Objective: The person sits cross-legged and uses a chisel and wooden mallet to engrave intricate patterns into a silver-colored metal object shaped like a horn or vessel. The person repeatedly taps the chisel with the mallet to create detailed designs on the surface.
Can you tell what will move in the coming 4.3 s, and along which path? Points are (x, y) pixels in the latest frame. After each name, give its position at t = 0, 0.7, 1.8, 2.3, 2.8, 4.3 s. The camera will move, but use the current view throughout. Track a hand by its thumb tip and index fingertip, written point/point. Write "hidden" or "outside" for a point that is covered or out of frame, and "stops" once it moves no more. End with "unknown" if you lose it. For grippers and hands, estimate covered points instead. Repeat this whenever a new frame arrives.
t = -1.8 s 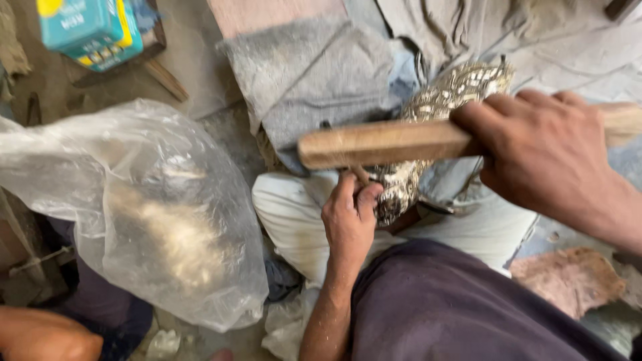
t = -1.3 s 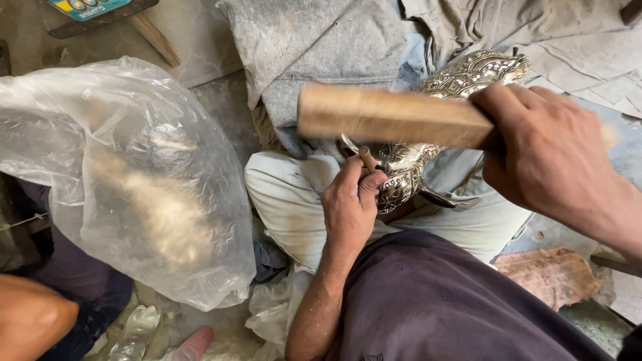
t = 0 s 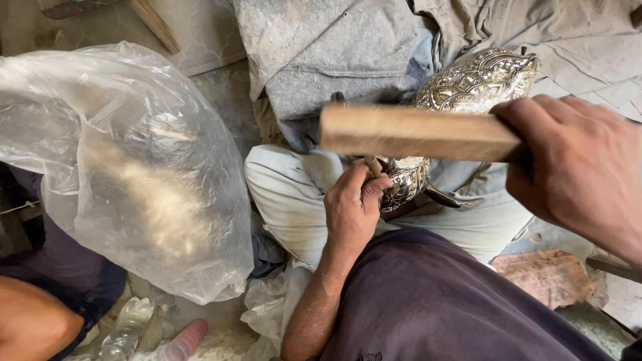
wooden mallet bar: (476, 137) (472, 132) (492, 161) (482, 157) (489, 170) (495, 189)
small rod-shaped chisel: (375, 168) (375, 171) hidden (376, 184) hidden hidden
left hand: (390, 175)/(378, 170) (390, 183)/(379, 173) (388, 184)/(381, 177) (388, 188)/(383, 185) (390, 193)/(382, 187) (382, 198)/(384, 194)
right hand: (508, 149)/(503, 113) (505, 159)/(512, 126) (538, 173)/(528, 140) (515, 178)/(515, 131) (527, 179)/(517, 147) (525, 193)/(518, 176)

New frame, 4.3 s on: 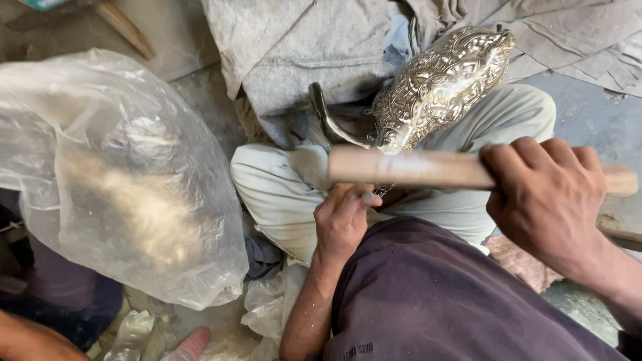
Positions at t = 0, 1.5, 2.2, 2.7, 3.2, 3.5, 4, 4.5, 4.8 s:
wooden mallet bar: (476, 171) (500, 100) (506, 109) (504, 101) (496, 109) (506, 122) (505, 127) (527, 135) (508, 106)
small rod-shaped chisel: hidden (409, 113) (414, 118) (418, 118) (417, 121) (416, 123) stops
left hand: (367, 192)/(368, 188) (420, 128)/(404, 99) (423, 140)/(407, 117) (430, 140)/(416, 112) (430, 141)/(415, 118) (428, 144)/(411, 123) (429, 143)/(409, 125) (425, 147)/(408, 131) (426, 148)/(413, 127)
right hand: (506, 172)/(497, 156) (528, 105)/(520, 94) (527, 117)/(517, 102) (534, 129)/(527, 109) (528, 140)/(523, 125) (534, 144)/(528, 122) (535, 157)/(534, 139) (543, 141)/(545, 127) (535, 146)/(537, 121)

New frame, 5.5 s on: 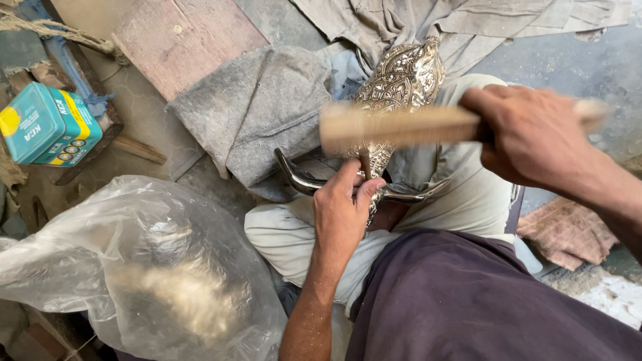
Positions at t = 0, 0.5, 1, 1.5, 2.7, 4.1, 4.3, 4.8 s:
wooden mallet bar: (461, 123) (458, 128) (448, 120) (507, 121) (532, 152) (493, 124) (507, 119) (501, 119)
small rod-shaped chisel: (365, 165) (372, 169) (372, 169) (386, 182) (396, 192) (298, 192) (308, 187) (337, 182)
left hand: (382, 177)/(366, 166) (385, 183)/(368, 165) (384, 182)/(369, 166) (390, 199)/(386, 170) (382, 205)/(389, 184) (322, 193)/(309, 187) (327, 191)/(314, 181) (357, 187)/(343, 176)
right hand: (482, 128)/(471, 116) (483, 126)/(470, 111) (473, 142)/(473, 120) (467, 168)/(480, 149) (469, 179)/(481, 171) (474, 181)/(494, 173) (476, 178)/(496, 170) (472, 182)/(493, 160)

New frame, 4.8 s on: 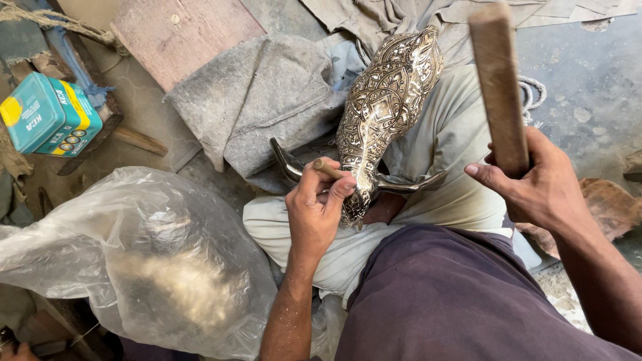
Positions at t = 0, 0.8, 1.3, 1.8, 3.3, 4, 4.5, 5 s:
wooden mallet bar: (504, 105) (460, 103) (457, 118) (472, 101) (459, 179) (456, 150) (408, 170) (434, 160)
small rod-shaped chisel: (332, 172) (358, 171) (364, 169) (363, 168) (368, 181) (383, 172) (386, 177) (389, 181)
left hand: (351, 177)/(339, 167) (374, 179)/(359, 161) (380, 179)/(364, 158) (377, 181)/(362, 164) (371, 186)/(375, 166) (371, 189)/(378, 169) (381, 189)/(382, 172) (379, 193)/(381, 177)
right hand: (473, 172)/(497, 149) (469, 128)/(485, 104) (482, 138)/(481, 119) (476, 144)/(491, 125) (477, 192)/(479, 171) (429, 186)/(451, 165) (418, 204)/(431, 182) (417, 201)/(437, 188)

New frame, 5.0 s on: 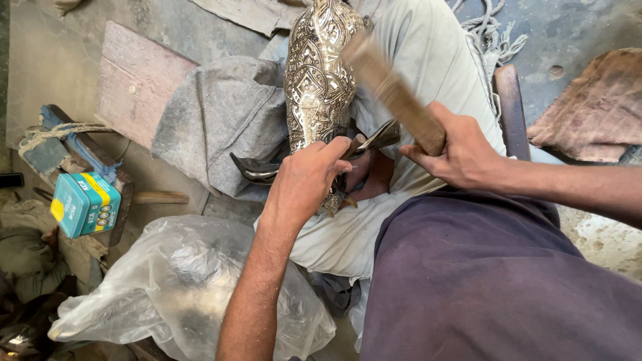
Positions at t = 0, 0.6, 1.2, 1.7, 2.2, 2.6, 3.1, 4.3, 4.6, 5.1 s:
wooden mallet bar: (404, 103) (407, 100) (400, 106) (395, 102) (393, 99) (377, 152) (385, 136) (368, 153) (397, 145) (371, 157)
small rod-shaped chisel: (353, 146) (357, 149) (357, 151) (328, 148) (342, 159) (346, 161) (352, 164) (350, 169) stops
left hand: (349, 162)/(343, 146) (349, 164)/(342, 154) (349, 165)/(342, 155) (336, 165)/(329, 141) (339, 176)/(337, 152) (336, 179)/(339, 164) (336, 178)/(340, 162) (331, 181)/(338, 169) stops
right hand: (406, 152)/(423, 129) (404, 157)/(413, 120) (399, 159)/(409, 130) (401, 155)/(417, 127) (397, 152)/(413, 127) (405, 169)/(401, 144) (393, 169)/(407, 143) (395, 168)/(392, 143) (396, 166)/(402, 137) (404, 163)/(397, 141)

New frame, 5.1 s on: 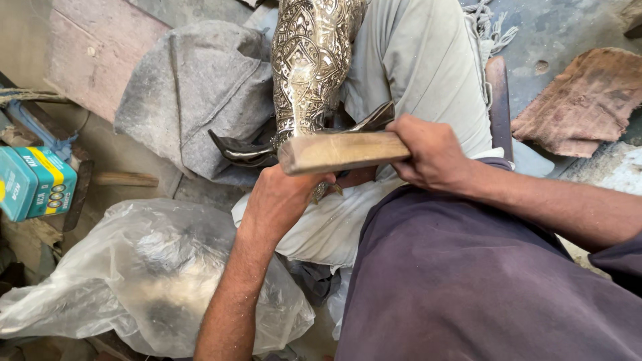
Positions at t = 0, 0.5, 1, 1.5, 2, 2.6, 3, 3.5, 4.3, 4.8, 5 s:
wooden mallet bar: (361, 150) (365, 157) (408, 127) (449, 109) (385, 135) (378, 43) (316, 87) (339, 92) (421, 65) outside outside
small rod-shaped chisel: (341, 164) (342, 164) (342, 165) (348, 164) (315, 171) (277, 179) (287, 167) (290, 166) (276, 181) (269, 168) (277, 161)
left hand: (321, 177)/(330, 165) (321, 179)/(331, 169) (320, 177)/(333, 161) (331, 183)/(334, 166) (330, 172)/(337, 161) (290, 176)/(273, 164) (300, 165)/(287, 159) (302, 166)/(290, 160) (290, 175)/(278, 173) (289, 166)/(268, 157) (300, 160)/(279, 150)
right hand: (393, 159)/(389, 135) (386, 161)/(387, 137) (392, 150)/(391, 145) (402, 134)/(412, 124) (408, 130)/(408, 114) (399, 106)/(408, 48) (355, 95)/(333, 72) (347, 80)/(342, 76) (431, 61)/(428, 38) (427, 60)/(464, 1) (438, 72)/(460, 28)

